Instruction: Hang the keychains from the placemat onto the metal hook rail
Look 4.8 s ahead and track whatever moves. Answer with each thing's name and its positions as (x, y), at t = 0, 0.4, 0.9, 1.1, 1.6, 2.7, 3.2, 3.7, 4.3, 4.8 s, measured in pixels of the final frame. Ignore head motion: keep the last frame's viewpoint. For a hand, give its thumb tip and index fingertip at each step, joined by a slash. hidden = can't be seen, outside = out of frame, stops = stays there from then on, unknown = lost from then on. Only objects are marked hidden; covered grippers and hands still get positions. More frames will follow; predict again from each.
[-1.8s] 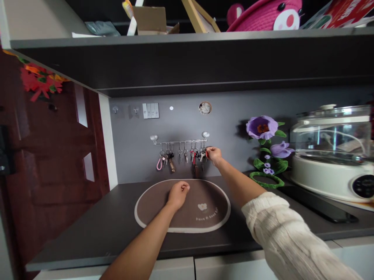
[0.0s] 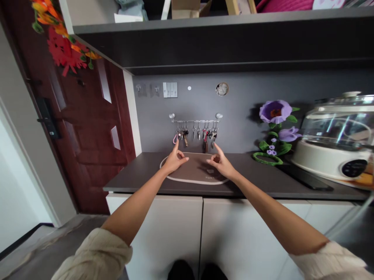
pink loop keychain: (175, 138) (178, 136) (182, 133) (179, 133) (179, 120) (182, 157) (181, 159) (174, 160) (174, 160) hidden
brown strap keychain: (186, 140) (187, 141) (193, 138) (192, 139) (190, 131) (176, 166) stops
ring of silver keys: (199, 135) (199, 135) (199, 135) (199, 135) (199, 135) (197, 134) (200, 125) hidden hidden hidden
keys with black fob: (181, 136) (180, 135) (187, 133) (184, 132) (185, 120) (188, 164) stops
key bunch with red and dark straps: (209, 138) (211, 136) (207, 134) (209, 134) (213, 125) (209, 162) stops
left hand: (187, 158)/(177, 140) (187, 137)/(174, 131) (193, 131)/(185, 131) (189, 130)/(183, 131) (190, 121)/(184, 120) (185, 158)/(183, 158) (188, 156)/(188, 157) (180, 154)/(180, 156) (184, 125)/(177, 137) (170, 143)/(172, 158)
right hand: (209, 160)/(216, 143) (208, 138)/(224, 131) (202, 131)/(218, 130) (206, 131)/(219, 130) (210, 121)/(220, 118) (191, 135)/(199, 133) (198, 124)/(199, 124) (190, 160)/(190, 156) (200, 123)/(203, 137) (211, 142)/(212, 158)

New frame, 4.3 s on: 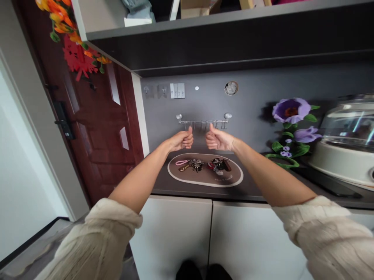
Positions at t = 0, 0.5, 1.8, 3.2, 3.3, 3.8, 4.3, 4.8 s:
pink loop keychain: (182, 163) hidden (188, 162) (187, 159) (187, 159) (188, 155) (190, 158) (189, 151)
left hand: (192, 126)/(185, 139) (178, 145)/(180, 160) (189, 161)/(190, 160) (189, 151)/(190, 152) (189, 151)/(190, 153) (189, 150)/(191, 153) (189, 152)/(191, 152) (180, 147)/(181, 153)
right hand: (209, 124)/(213, 138) (220, 144)/(221, 160) (198, 154)/(197, 153) (190, 157)/(190, 156) (191, 156)/(191, 155) (196, 151)/(195, 153) (197, 148)/(197, 150) (195, 138)/(195, 141)

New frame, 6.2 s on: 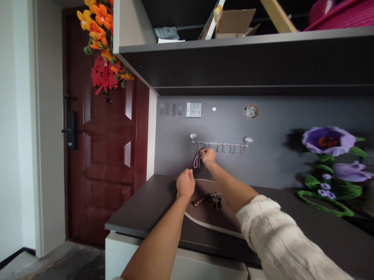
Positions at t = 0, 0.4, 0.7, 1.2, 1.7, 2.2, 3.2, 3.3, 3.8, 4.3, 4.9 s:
brown strap keychain: (198, 202) (198, 202) (198, 202) (198, 202) hidden hidden (198, 204) (198, 204) (199, 205) (204, 201) (204, 170)
left hand: (191, 170)/(191, 175) (192, 171)/(192, 176) (197, 174)/(196, 177) (207, 192)/(207, 192) (207, 196)/(210, 195) (208, 198)/(208, 197) (207, 185)/(205, 183) (206, 184)/(205, 182) (208, 185)/(206, 182) (206, 179)/(206, 178) (197, 175)/(199, 180)
right hand: (202, 151)/(199, 152) (203, 153)/(200, 154) (206, 153)/(203, 154) (217, 176)/(213, 176) (219, 184)/(215, 184) (220, 185)/(215, 184) (213, 187)/(210, 186) (212, 188)/(209, 187) (210, 189)/(208, 189) (216, 183)/(215, 186) (211, 157)/(211, 159)

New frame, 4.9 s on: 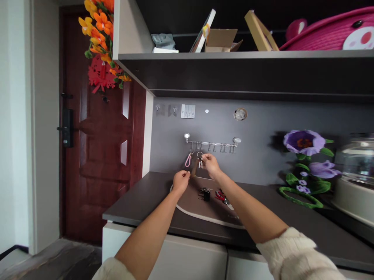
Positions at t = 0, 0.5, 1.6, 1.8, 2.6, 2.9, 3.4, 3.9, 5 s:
brown strap keychain: (195, 167) (190, 159) (193, 161) stops
small silver key on ring: hidden hidden hidden hidden hidden hidden (197, 187) (201, 180) (204, 176)
left hand: (189, 172)/(190, 177) (186, 170)/(187, 175) (185, 171)/(187, 175) (186, 171)/(187, 176) (198, 188)/(198, 188) (197, 190)/(197, 188) (198, 184)/(198, 186) (198, 178)/(198, 181) (202, 176)/(202, 176)
right hand: (202, 156)/(203, 157) (198, 150)/(197, 149) unknown

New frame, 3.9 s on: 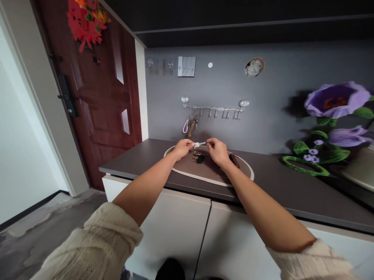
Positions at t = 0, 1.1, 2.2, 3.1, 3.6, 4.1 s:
small silver key on ring: (198, 145) (201, 140) (203, 142) (203, 132) (200, 119) (199, 118)
right hand: (208, 144)/(205, 142) (195, 148)/(199, 146) (207, 137)/(205, 140) (204, 125)/(202, 127) (202, 113)/(200, 113) (202, 112)/(200, 112)

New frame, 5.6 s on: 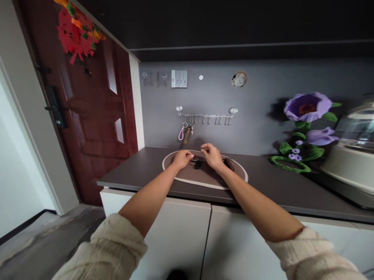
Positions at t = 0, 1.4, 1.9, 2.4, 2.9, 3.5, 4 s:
ring of silver keys: hidden (191, 156) (194, 153) (195, 154) (197, 155) (199, 138) (196, 128)
left hand: (193, 155)/(193, 157) (190, 148)/(191, 150) (193, 146)/(192, 147) (195, 147)/(193, 148) (195, 147)/(195, 149) (193, 151)/(193, 155) (193, 152)/(193, 155)
right hand: (203, 150)/(201, 147) (201, 154)/(198, 152) (197, 150)/(196, 150) (197, 150)/(197, 151) (201, 148)/(200, 150) (203, 132)/(203, 134) (201, 122)/(199, 121)

